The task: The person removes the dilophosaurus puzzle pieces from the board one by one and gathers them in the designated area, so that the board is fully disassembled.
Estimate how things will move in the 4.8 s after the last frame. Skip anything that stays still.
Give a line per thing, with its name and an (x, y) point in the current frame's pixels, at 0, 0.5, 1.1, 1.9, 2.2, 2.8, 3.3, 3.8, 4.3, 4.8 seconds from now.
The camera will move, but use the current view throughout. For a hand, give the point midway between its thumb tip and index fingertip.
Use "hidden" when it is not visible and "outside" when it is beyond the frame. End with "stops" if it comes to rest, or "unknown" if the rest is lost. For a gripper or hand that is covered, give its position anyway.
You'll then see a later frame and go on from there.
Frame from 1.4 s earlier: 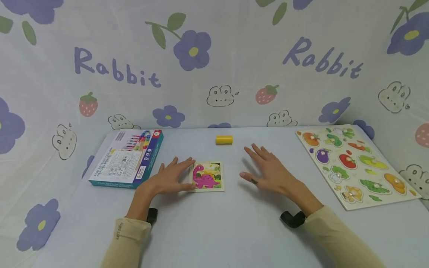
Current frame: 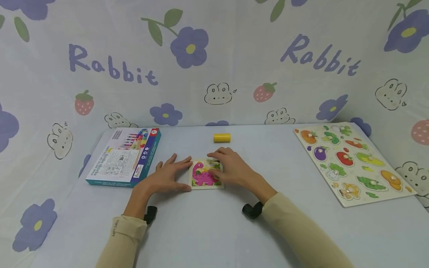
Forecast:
right hand: (213, 161) (205, 162) (203, 162) (205, 161) stops

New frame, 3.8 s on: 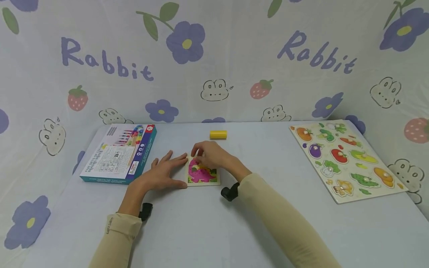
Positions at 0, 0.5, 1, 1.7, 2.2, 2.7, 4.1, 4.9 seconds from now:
puzzle piece with pink dinosaur head: (194, 162) (194, 162) (195, 161) (194, 162) (194, 162) (194, 160) (230, 159) (230, 159)
right hand: (199, 156) (201, 155) (201, 155) (200, 155) (200, 155) (200, 154) (234, 153) (233, 153)

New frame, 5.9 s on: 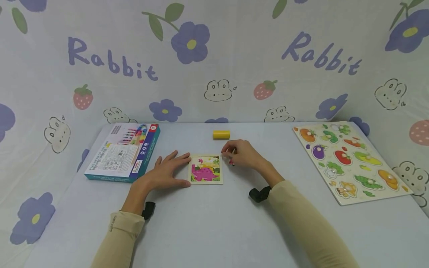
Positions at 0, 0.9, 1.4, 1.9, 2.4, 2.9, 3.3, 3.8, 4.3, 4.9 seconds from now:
cream puzzle piece with pink tab: (206, 160) (206, 160) (206, 160) (205, 161) (205, 159) (205, 160) (205, 159) (210, 156) (225, 155) (245, 158)
right hand: (226, 153) (207, 161) (207, 161) (207, 160) (209, 157) (211, 155) (212, 154) (217, 151) (232, 151) (249, 153)

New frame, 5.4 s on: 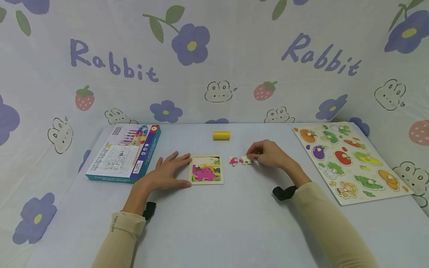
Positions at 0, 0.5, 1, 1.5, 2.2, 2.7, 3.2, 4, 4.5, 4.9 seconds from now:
right hand: (249, 155) (249, 154) (248, 155) (246, 153) (219, 160) (217, 162) (217, 163) (219, 157) stops

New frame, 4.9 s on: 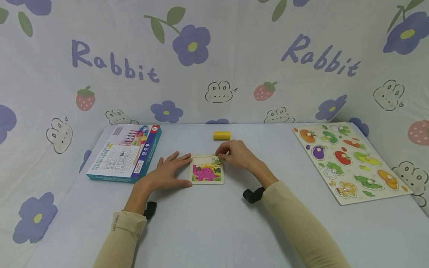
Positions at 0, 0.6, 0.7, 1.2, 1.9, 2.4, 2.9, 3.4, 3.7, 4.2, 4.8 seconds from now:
puzzle piece with green leaves: (216, 159) (227, 159) (231, 158) (251, 159) (258, 160) stops
right hand: (221, 154) (232, 153) (236, 152) (254, 153) (260, 154) (260, 154) (260, 155) (253, 152) (237, 156) (213, 162) (208, 164)

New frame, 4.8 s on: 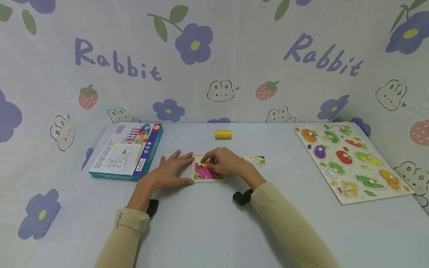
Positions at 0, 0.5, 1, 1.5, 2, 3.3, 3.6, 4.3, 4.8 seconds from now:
puzzle piece with pink dinosaur neck: (199, 167) (199, 167) (199, 167) (200, 166) (200, 166) (226, 164) (235, 167) stops
right hand: (210, 163) (209, 163) (208, 161) (207, 161) (207, 161) (231, 159) (238, 162) stops

